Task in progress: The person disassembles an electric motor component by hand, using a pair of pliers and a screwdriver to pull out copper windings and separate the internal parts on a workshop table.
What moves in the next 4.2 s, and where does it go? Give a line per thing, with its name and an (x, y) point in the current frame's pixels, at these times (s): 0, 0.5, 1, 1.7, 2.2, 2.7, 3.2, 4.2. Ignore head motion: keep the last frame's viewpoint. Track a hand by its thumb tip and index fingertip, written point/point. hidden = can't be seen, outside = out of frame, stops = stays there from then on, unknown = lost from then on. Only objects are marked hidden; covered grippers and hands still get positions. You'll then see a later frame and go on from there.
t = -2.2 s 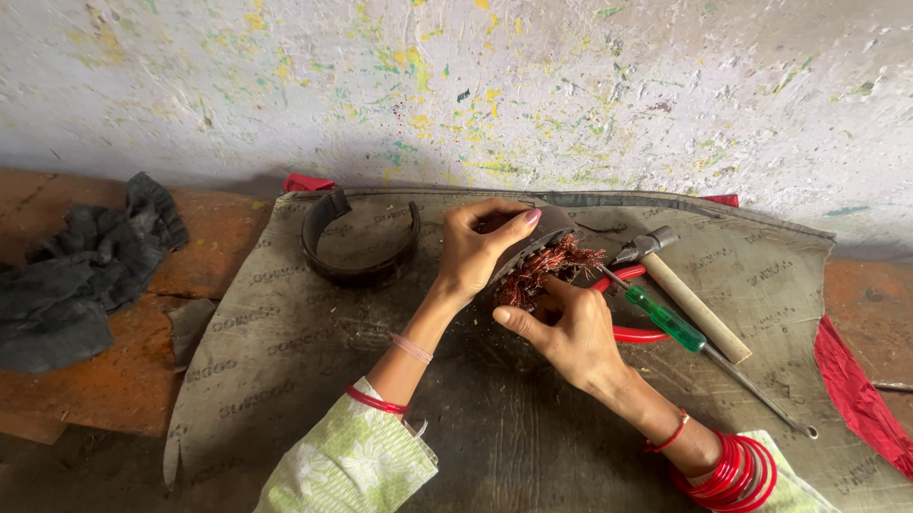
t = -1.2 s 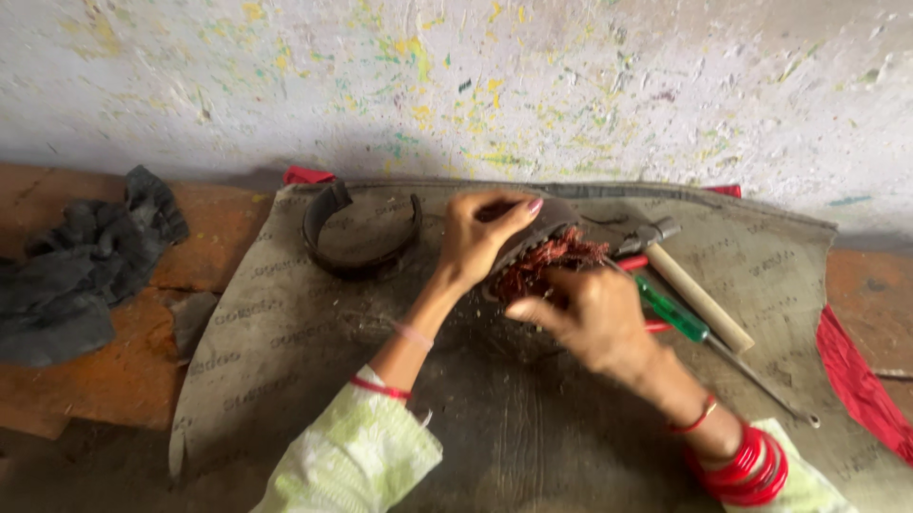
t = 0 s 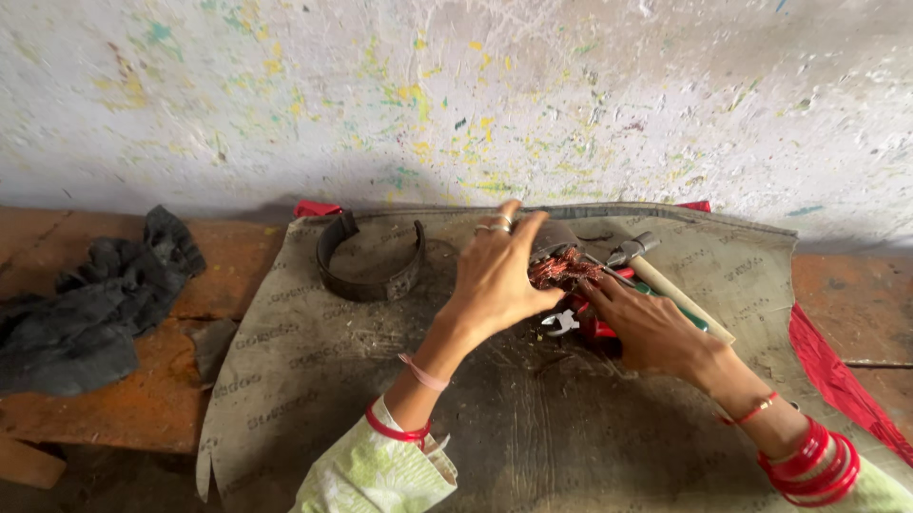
red-handled pliers: (596, 319) (622, 325) (672, 264) (608, 333) (603, 332) (603, 325) (618, 334) (723, 253)
green-handled screwdriver: (653, 294) (707, 392) stops
left hand: (559, 298)/(537, 214) (552, 288)/(553, 215) (540, 288)/(546, 210) (556, 249)/(556, 223) (559, 247)/(551, 224) (555, 244)/(544, 227) (558, 246)/(543, 226) (541, 234)/(534, 220)
right hand: (620, 345)/(581, 274) (644, 328)/(627, 322) (652, 282)/(643, 261) (590, 339)/(595, 352) (587, 334)/(595, 337) (587, 328)/(594, 334) (596, 331)/(598, 344) (740, 228)/(703, 204)

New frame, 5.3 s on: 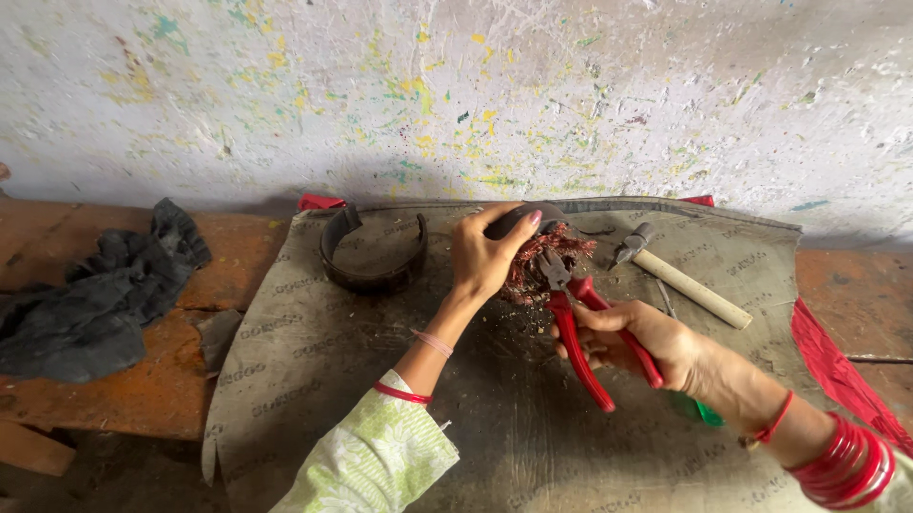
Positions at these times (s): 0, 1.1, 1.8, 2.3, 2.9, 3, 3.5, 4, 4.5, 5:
motor stator with copper windings: (534, 252) (537, 255) (534, 254) (535, 254) (543, 258) (543, 258) (540, 254) (542, 257) (544, 259) (516, 243)
red-handled pliers: (582, 316) (595, 314) (611, 312) (590, 330) (600, 322) (601, 326) (596, 324) (596, 336) (588, 342) (627, 273)
left hand: (536, 220)/(533, 215) (544, 231)/(536, 219) (537, 225)/(533, 215) (537, 227)/(532, 217) (547, 238)/(535, 223) (548, 239)/(541, 223) (538, 236)/(531, 216) (548, 249)/(539, 227) (546, 243)/(540, 226) (509, 213)/(509, 210)
right hand: (582, 309)/(562, 321) (593, 320)/(587, 336) (628, 286)/(583, 299) (594, 324)/(565, 331) (589, 321)/(596, 336) (591, 324)/(594, 340) (585, 323)/(578, 327) (574, 352)/(588, 355) (562, 357)/(580, 363) (629, 249)/(598, 257)

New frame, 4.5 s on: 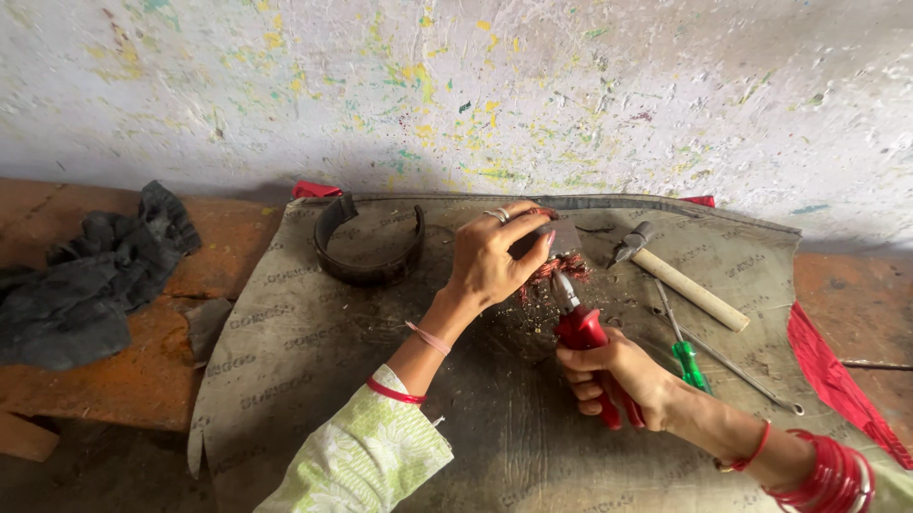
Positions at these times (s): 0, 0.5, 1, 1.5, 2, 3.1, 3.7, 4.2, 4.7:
motor stator with copper windings: (545, 252) (517, 235) (522, 234) (532, 245) (534, 245) (520, 237) (518, 231) stops
red-handled pliers: (586, 338) (629, 269) (576, 307) (589, 314) (577, 321) (569, 316) (563, 318) (566, 317) (572, 309)
left hand: (548, 236)/(543, 219) (511, 204)/(510, 201) (516, 202)/(511, 192) (530, 226)/(531, 207) (529, 225)/(529, 208) (509, 205)/(515, 200) (507, 198)/(509, 194) (531, 251)/(523, 188) (532, 243)/(526, 191)
right hand: (560, 352)/(578, 358) (632, 245)/(600, 252) (565, 300)/(564, 309) (576, 309)/(566, 312) (573, 312)/(556, 329) (588, 296)/(533, 324) (574, 301)/(528, 304) (570, 300)/(525, 315) (573, 294)/(540, 315)

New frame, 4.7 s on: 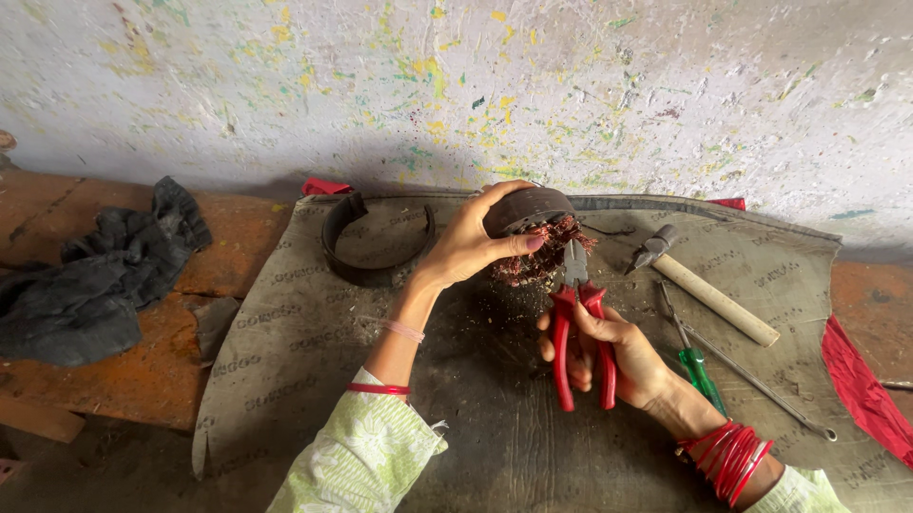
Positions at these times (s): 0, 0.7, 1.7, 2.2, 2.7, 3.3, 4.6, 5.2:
motor stator with copper windings: (531, 232) (532, 236) (549, 258) (542, 256) (552, 262) (526, 239) (526, 242) (543, 232)
red-handled pliers: (579, 316) (584, 315) (615, 337) (624, 333) (611, 346) (556, 320) hidden (645, 306)
left hand: (538, 248)/(534, 192) (539, 225)/(531, 195) (564, 255)/(560, 225) (564, 254)/(559, 223) (564, 248)/(560, 229) (517, 210)/(518, 197) (514, 204)/(521, 201) (562, 267)/(556, 200)
right hand: (580, 302)/(546, 321) (569, 310)/(571, 332) (590, 335)/(615, 375) (596, 338)/(610, 353) (580, 367)/(601, 368) (535, 342)/(544, 340) (548, 260)/(550, 209) (545, 243)/(558, 228)

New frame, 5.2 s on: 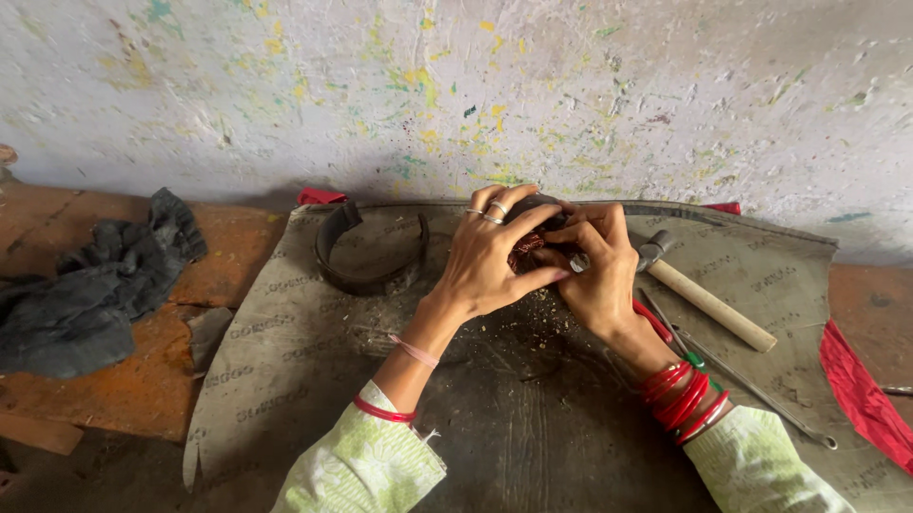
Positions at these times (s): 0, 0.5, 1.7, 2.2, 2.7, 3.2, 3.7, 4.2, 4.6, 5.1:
left hand: (558, 273)/(551, 208) (547, 261)/(542, 211) (546, 251)/(546, 213) (545, 251)/(542, 214) (542, 247)/(540, 197) (543, 261)/(545, 203) (535, 255)/(537, 193) (522, 261)/(541, 195) (526, 262)/(543, 200) (523, 259)/(535, 194)
right hand: (541, 250)/(554, 235) (546, 244)/(564, 211) (549, 235)/(558, 202) (573, 223)/(559, 207) (544, 240)/(562, 203) (549, 229)/(563, 192) (564, 228)/(565, 194) (543, 258)/(562, 195) (542, 252)/(572, 196) (539, 258)/(574, 212)

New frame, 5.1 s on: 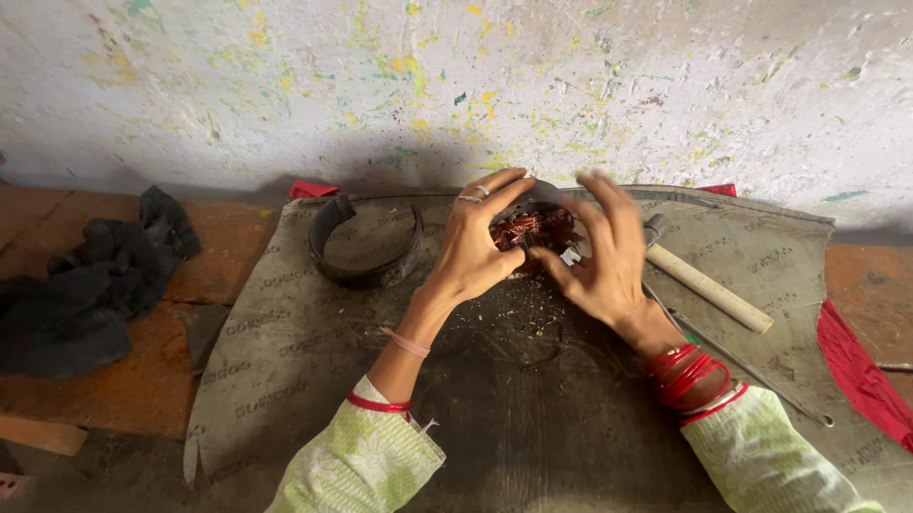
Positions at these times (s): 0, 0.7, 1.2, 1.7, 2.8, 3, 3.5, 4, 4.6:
motor stator with copper windings: (534, 228) (528, 229) (531, 232) (529, 230) (515, 233) (518, 230) (515, 232) (514, 229) (533, 227)
left hand: (519, 247)/(531, 180) (534, 232)/(538, 194) (530, 219)/(537, 195) (530, 236)/(535, 191) (607, 387)/(595, 394) (613, 406)/(602, 414) (622, 404)/(614, 407) (591, 348)/(588, 347) (549, 226)/(530, 185)
right hand: (535, 247)/(570, 199) (541, 250)/(550, 244) (542, 245)/(543, 223) (549, 244)/(549, 225) (551, 243)/(549, 224) (555, 240)/(554, 223) (552, 243)/(551, 222) (555, 241)/(553, 222) (563, 232)/(568, 207)

